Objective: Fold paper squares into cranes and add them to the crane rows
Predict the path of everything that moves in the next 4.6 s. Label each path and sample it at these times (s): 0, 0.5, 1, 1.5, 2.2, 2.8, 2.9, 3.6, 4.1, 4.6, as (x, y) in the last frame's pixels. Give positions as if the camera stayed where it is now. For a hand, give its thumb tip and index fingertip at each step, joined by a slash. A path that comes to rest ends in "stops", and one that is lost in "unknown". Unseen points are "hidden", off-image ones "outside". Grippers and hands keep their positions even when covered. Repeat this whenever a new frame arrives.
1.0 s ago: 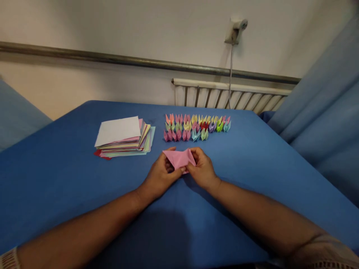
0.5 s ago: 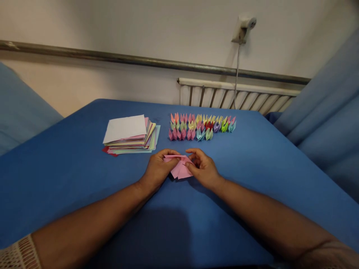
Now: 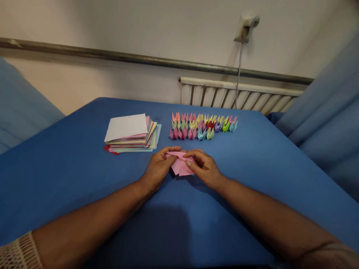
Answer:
pink origami paper: (181, 164) (181, 163) (186, 160) (193, 170) (191, 164) (193, 142) (192, 142) (188, 144) (189, 147) (191, 146)
left hand: (180, 157)/(180, 149) (183, 156)/(178, 151) (184, 157)/(181, 147) (185, 175)/(194, 175) (187, 164)/(182, 165) (193, 148)/(187, 145) (195, 146)/(191, 140) (192, 146)/(189, 147) (192, 150)/(191, 148) (194, 153)/(191, 150)
right hand: (188, 163)/(183, 158) (188, 162)/(186, 158) (190, 154)/(191, 158) (191, 162)/(189, 161) (197, 150)/(196, 153) (193, 142)/(195, 142) (193, 142)/(194, 142) (193, 142)/(195, 147) stops

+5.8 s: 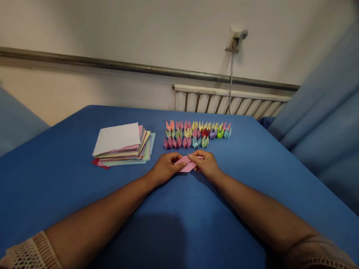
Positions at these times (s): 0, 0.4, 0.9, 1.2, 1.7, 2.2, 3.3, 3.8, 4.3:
pink origami paper: (187, 164) (183, 162) (185, 155) (185, 157) (187, 164) (185, 164) (192, 164) (189, 164) (188, 164)
left hand: (188, 163)/(185, 163) (185, 159)/(181, 153) (177, 149)/(173, 148) (176, 150)/(173, 149) (184, 164)/(186, 161) (184, 164)/(185, 155) (193, 193)/(191, 168) (187, 174)/(189, 166) (186, 168)/(187, 169)
right hand: (189, 153)/(190, 158) (186, 157)/(189, 164) (190, 154)/(193, 160) (189, 156)/(193, 162) (190, 163)/(190, 156) (187, 185)/(186, 165) (193, 182)/(199, 163) (195, 172)/(191, 165) (193, 168)/(192, 169)

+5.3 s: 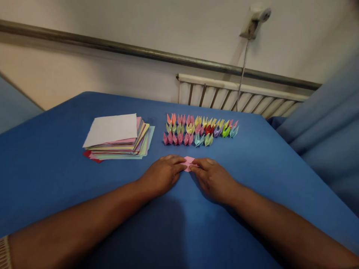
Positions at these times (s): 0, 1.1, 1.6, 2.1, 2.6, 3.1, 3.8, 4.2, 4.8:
left hand: (181, 173)/(189, 169) (184, 161)/(186, 159) (187, 166)/(190, 163) unknown
right hand: (198, 175)/(189, 168) (193, 177)/(184, 169) (194, 176)/(186, 169) (196, 178)/(186, 173) (197, 179)/(188, 170) (196, 175)/(188, 164) (195, 175)/(188, 163) (193, 172)/(188, 164) (191, 162)/(194, 160)

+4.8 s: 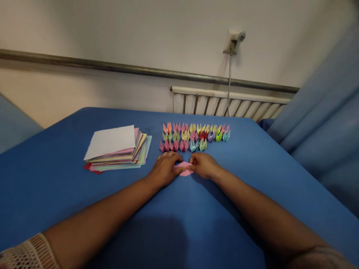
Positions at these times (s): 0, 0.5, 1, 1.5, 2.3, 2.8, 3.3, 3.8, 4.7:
left hand: (185, 168)/(183, 162) (181, 165)/(180, 165) (178, 173)/(179, 172) (178, 170)/(177, 172) (179, 169)/(180, 161) (179, 168)/(180, 165) (179, 168)/(181, 165) (180, 173)/(181, 172) (181, 170)/(180, 172)
right hand: (188, 168)/(191, 166) (188, 165)/(187, 165) (186, 173)/(186, 173) (187, 171)/(188, 172) (185, 178)/(181, 175) (185, 178)/(181, 176) unknown

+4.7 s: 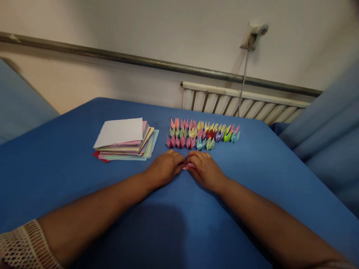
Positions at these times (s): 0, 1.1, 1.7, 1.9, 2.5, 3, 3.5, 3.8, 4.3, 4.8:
pink origami paper: (187, 166) (185, 165) (188, 166) (186, 168) (186, 171) (189, 171) (186, 161) (188, 154) (189, 165) (190, 164)
left hand: (186, 166)/(184, 168) (184, 162)/(183, 160) (183, 164)/(185, 164) (184, 166)/(186, 163) (185, 169)/(186, 168) (188, 170)/(186, 170) (189, 160)/(188, 147) (191, 156)/(189, 158) (193, 161)/(190, 158) (191, 161)/(188, 158)
right hand: (188, 167)/(186, 163) (188, 168)/(188, 167) (190, 168)/(192, 161) (189, 167)/(191, 166) (187, 171)/(190, 167) (185, 173)/(189, 171) (191, 160)/(191, 169) (193, 158)/(192, 165) (190, 160)/(196, 166) (190, 161)/(196, 164)

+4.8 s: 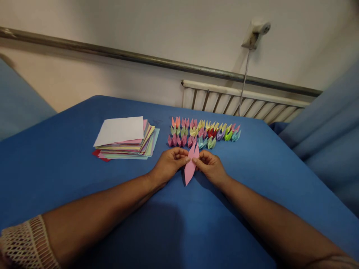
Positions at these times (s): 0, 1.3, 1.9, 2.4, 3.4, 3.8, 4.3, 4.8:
pink origami paper: (191, 163) (193, 158) (192, 156) (191, 160) (190, 163) (196, 155) (190, 154) (190, 157)
right hand: (192, 159)/(198, 163) (196, 158)/(195, 155) (194, 159)/(194, 154) (192, 159)/(196, 160) (192, 161)/(195, 165) (197, 157)/(199, 161) (194, 167)/(192, 164) (192, 161)/(197, 158)

